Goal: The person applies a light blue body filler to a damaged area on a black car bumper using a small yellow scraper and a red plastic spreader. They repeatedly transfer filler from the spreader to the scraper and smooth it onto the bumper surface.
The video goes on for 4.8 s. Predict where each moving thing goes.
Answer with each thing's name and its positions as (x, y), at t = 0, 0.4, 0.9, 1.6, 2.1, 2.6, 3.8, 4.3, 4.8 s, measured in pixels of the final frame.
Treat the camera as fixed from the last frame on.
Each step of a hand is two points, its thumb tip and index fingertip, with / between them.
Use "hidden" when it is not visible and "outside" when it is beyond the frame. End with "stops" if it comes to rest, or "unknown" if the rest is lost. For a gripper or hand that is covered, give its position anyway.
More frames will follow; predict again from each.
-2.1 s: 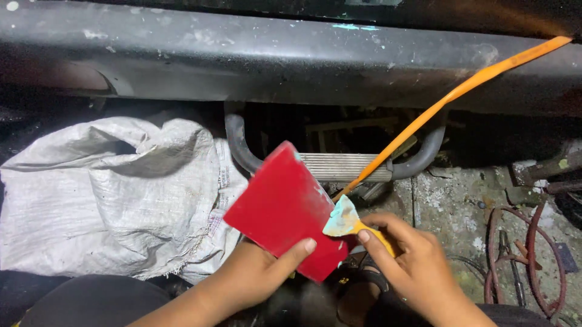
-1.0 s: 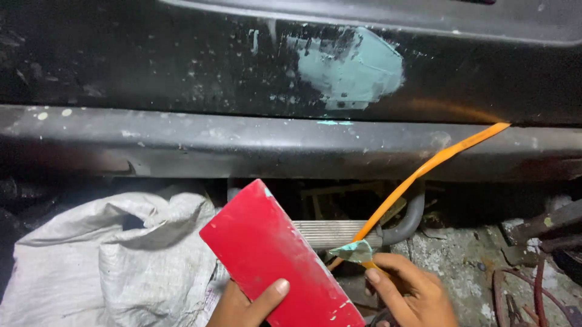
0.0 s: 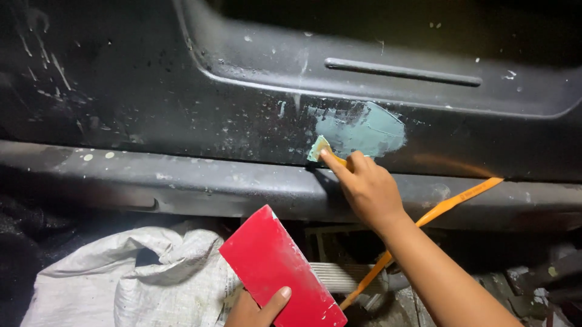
red plastic spreader: (280, 271) (276, 273) (277, 275) (283, 278) (277, 278) (276, 276) (296, 138) (298, 160) (285, 184)
small yellow scraper: (330, 155) (363, 169) (332, 154) (331, 158) (367, 165) (354, 156) (415, 214) (406, 218) (404, 221)
left hand: (288, 287)/(286, 280) (283, 292)/(280, 280) (286, 289)/(289, 281) (292, 294)/(291, 282) (287, 294)/(288, 284) (283, 292)/(286, 286) (281, 131)/(292, 129) (300, 174)/(330, 154) (289, 196)/(315, 182)
right hand: (345, 173)/(326, 153) (367, 194)/(360, 167) (338, 164)/(343, 163) (336, 170)/(341, 164) (371, 177)/(376, 174) (358, 164)/(366, 168) (418, 232)/(418, 221) (410, 234)/(406, 225) (408, 237)/(404, 229)

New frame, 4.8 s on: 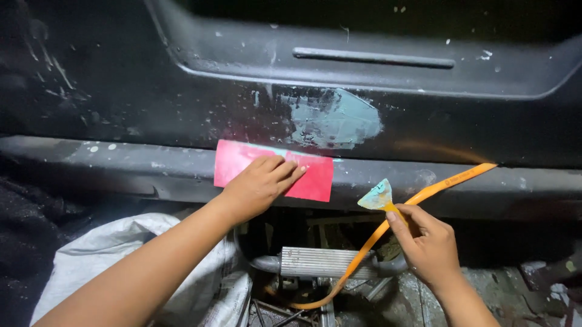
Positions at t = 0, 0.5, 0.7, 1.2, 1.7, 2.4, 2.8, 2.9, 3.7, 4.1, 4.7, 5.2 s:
red plastic spreader: (274, 171) (289, 135) (302, 78) (269, 275) (265, 286) (275, 293) (271, 289) (277, 295) (283, 301) (284, 306) (273, 298) (276, 309)
small yellow scraper: (387, 204) (389, 204) (393, 201) (341, 234) (300, 267) (324, 276) (340, 282) (329, 296) (367, 323) (365, 324) (341, 294) (325, 300)
left hand: (278, 182)/(302, 169) (290, 137)/(311, 127) (266, 107)/(301, 65) (267, 274)/(273, 265) (264, 286)/(269, 274) (273, 306)/(279, 287) (269, 298)/(276, 284) (275, 305)/(286, 291) (282, 314)/(291, 296) (283, 321)/(294, 304) (274, 311)/(281, 295) (283, 323)/(282, 326)
right hand: (390, 219)/(389, 213) (393, 217)/(392, 212) (395, 216)/(394, 211) (350, 253)/(342, 229) (320, 295)/(301, 261) (315, 284)/(309, 266) (355, 298)/(325, 268) (339, 303)/(310, 274) (366, 311)/(323, 289) (363, 308)/(321, 294) (344, 304)/(338, 303) (327, 308)/(322, 304)

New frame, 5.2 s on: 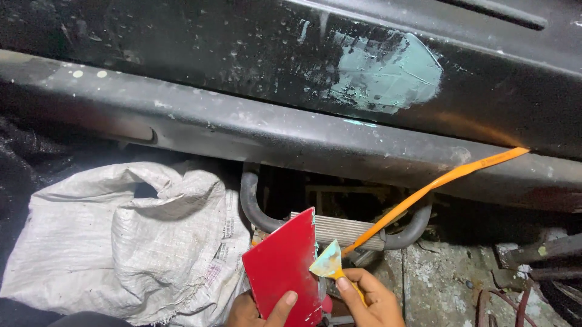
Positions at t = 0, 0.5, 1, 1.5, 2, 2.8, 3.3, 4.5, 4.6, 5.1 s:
red plastic spreader: (285, 276) (293, 287) (286, 273) (285, 269) (286, 267) (288, 267) (288, 270) (289, 271) (290, 272) (277, 268)
small yellow scraper: (336, 272) (342, 268) (364, 263) (357, 263) (335, 266) (354, 258) (333, 270) (327, 240) (332, 236) (331, 272)
left hand: (293, 292)/(289, 293) (300, 302)/(290, 288) (286, 282)/(287, 264) (284, 278)/(287, 256) (289, 282)/(289, 261) (290, 282)/(289, 262) (297, 294)/(302, 257) (290, 290)/(294, 263) (291, 292)/(295, 262) (283, 284)/(281, 275)
right hand: (339, 280)/(332, 274) (344, 274)/(336, 275) (369, 271)/(358, 261) (365, 280)/(359, 265) (355, 288)/(337, 259) (360, 271)/(352, 256) (342, 287)/(333, 262) (339, 266)/(329, 232) (345, 264)/(336, 231) (342, 281)/(332, 268)

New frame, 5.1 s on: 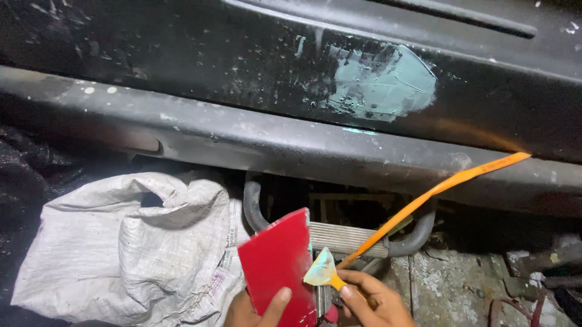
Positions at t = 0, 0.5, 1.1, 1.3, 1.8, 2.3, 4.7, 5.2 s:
red plastic spreader: (279, 276) (296, 293) (310, 295) (290, 281) (291, 277) (289, 269) (283, 274) (283, 276)
small yellow scraper: (334, 280) (335, 284) (364, 258) (375, 256) (329, 275) (333, 270) (362, 260) (329, 266)
left hand: (285, 291)/(283, 283) (301, 309)/(299, 285) (308, 317)/(310, 300) (295, 292)/(300, 278) (288, 288)/(294, 261) (285, 283)/(288, 250) (289, 290)/(288, 270) (292, 293)/(294, 268)
right hand: (344, 289)/(335, 276) (343, 290)/(334, 279) (373, 268)/(364, 255) (379, 271)/(376, 251) (347, 292)/(333, 267) (348, 296)/(337, 264) (369, 278)/(363, 255) (353, 291)/(335, 255)

